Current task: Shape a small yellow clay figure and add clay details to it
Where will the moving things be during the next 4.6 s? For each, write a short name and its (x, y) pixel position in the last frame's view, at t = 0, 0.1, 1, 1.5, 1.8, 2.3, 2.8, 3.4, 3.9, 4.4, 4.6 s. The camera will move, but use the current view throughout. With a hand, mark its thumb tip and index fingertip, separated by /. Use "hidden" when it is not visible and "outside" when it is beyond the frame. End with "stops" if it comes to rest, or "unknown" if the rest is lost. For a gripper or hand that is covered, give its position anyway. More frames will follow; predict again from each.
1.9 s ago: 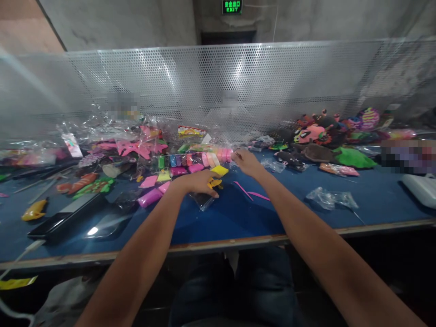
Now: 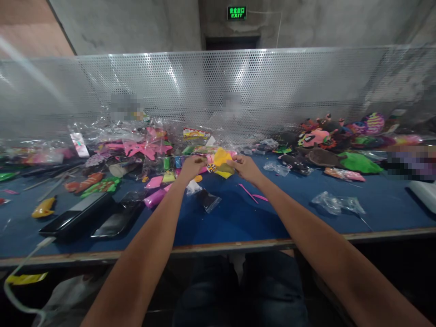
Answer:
small yellow clay figure: (220, 160) (221, 161) (216, 159) (213, 158) (215, 159) (205, 157) (203, 157) (200, 157) (195, 156) stops
left hand: (207, 160)/(206, 160) (207, 161)/(207, 158) (212, 154)/(215, 156) (206, 152)/(211, 152) (212, 151)/(213, 152) (200, 153)/(202, 153) (198, 152)/(201, 152) (195, 153)/(197, 153) (189, 150)/(194, 151) (186, 148)/(190, 150) (190, 151)/(193, 152)
right hand: (225, 161)/(230, 166) (225, 161)/(230, 167) (229, 156)/(230, 164) (221, 164)/(226, 175) (221, 167)/(226, 178) (225, 163)/(227, 170) (232, 162)/(236, 167) (243, 178)/(239, 181) (220, 183)/(229, 189) (220, 175)/(223, 185) (221, 170)/(224, 179)

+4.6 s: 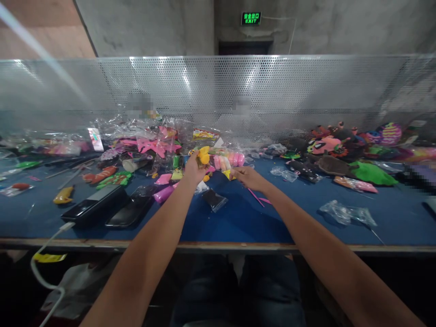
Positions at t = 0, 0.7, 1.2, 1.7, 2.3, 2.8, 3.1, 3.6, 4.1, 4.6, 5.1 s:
small yellow clay figure: (203, 155) (228, 175) (228, 175) (225, 166) (212, 158) stops
left hand: (200, 151)/(202, 152) (227, 158)/(226, 151) (224, 172)/(221, 172) (226, 168)/(221, 162) (210, 151)/(213, 152) (211, 151)/(214, 153) (212, 152)/(215, 153) (207, 149)/(209, 151) (211, 150)/(213, 153) stops
right hand: (229, 171)/(231, 180) (237, 161)/(240, 164) (243, 157)/(246, 162) (243, 157)/(245, 163) (236, 163)/(238, 174) stops

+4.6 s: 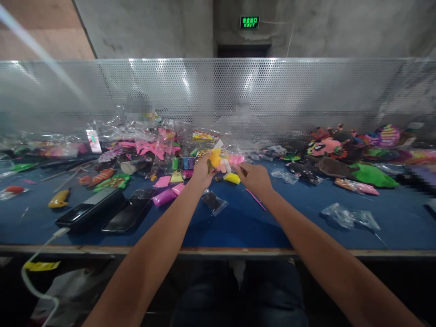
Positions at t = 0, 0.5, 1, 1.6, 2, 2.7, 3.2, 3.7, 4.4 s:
left hand: (211, 152)/(213, 155) (211, 151)/(213, 154) (212, 152)/(214, 155) (215, 151)/(217, 154) (220, 152)/(223, 155) (217, 146)/(216, 150) (220, 149)/(220, 149) (223, 150)/(225, 152) (214, 141)/(220, 145)
right hand: (236, 167)/(240, 177) (236, 167)/(240, 176) (234, 169)/(238, 175) (233, 165)/(235, 177) (233, 165)/(234, 176) (229, 171)/(232, 184) (227, 177)/(233, 188) (228, 172)/(234, 183) (229, 169)/(233, 181)

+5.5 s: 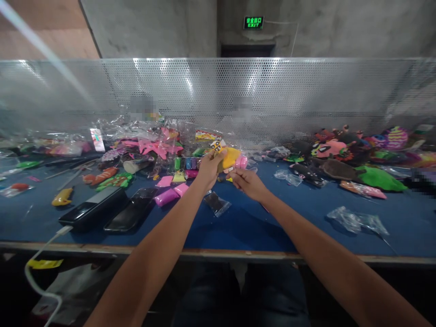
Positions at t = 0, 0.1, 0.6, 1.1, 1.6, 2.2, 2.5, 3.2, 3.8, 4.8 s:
small yellow clay figure: (229, 157) (231, 158) (235, 161) (235, 164) (236, 180) (238, 183) (233, 170) (231, 162) stops
left hand: (230, 150)/(228, 152) (230, 151)/(228, 152) (239, 157)/(237, 158) (238, 161)/(235, 160) (236, 181)/(232, 176) (238, 184)/(233, 179) (233, 164)/(226, 165) (235, 161)/(226, 159) (239, 163)/(232, 160) (239, 160)/(232, 157)
right hand: (230, 173)/(228, 181) (230, 176)/(228, 183) (230, 174)/(238, 186) (230, 177)/(233, 168) (242, 174)/(238, 162) (240, 169)/(238, 165) (234, 173)/(234, 172) (235, 173)/(236, 173) (238, 171)/(238, 175) (238, 168)/(239, 173)

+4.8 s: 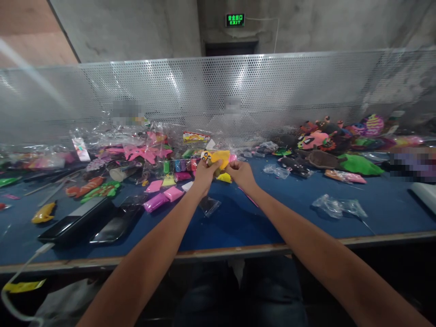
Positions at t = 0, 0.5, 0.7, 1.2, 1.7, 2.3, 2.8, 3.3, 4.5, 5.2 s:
small yellow clay figure: (218, 160) (215, 158) (214, 158) (213, 157) (209, 156) (215, 162) (225, 169) stops
left hand: (224, 159)/(218, 156) (220, 156)/(215, 156) (219, 155)/(213, 156) (217, 154)/(212, 156) (212, 154)/(208, 155) (222, 159)/(217, 159) (222, 166)/(220, 161) (220, 162)/(218, 164) (216, 155)/(215, 159) (217, 157)/(220, 161)
right hand: (226, 167)/(226, 172) (225, 168)/(228, 172) (225, 167)/(229, 171) (226, 168)/(231, 172) (225, 172)/(226, 175) (220, 175)/(222, 175) (224, 167)/(225, 165) stops

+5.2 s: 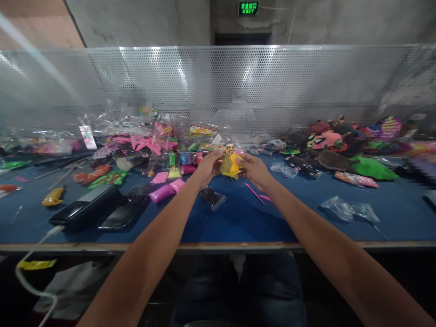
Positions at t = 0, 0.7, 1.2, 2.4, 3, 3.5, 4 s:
small yellow clay figure: (231, 163) (210, 149) (214, 147) (213, 151) (222, 156) (225, 156) (228, 152)
left hand: (226, 151)/(228, 155) (206, 144)/(204, 144) (208, 142)/(208, 143) (213, 149)/(217, 151) (219, 149)/(217, 149) (223, 153)/(219, 148) (228, 155)/(225, 156)
right hand: (234, 160)/(235, 159) (232, 174)/(228, 173) (222, 161)/(218, 165) (230, 148)/(225, 148) (226, 155)/(224, 153) (223, 161)/(225, 160) (223, 163)/(225, 162)

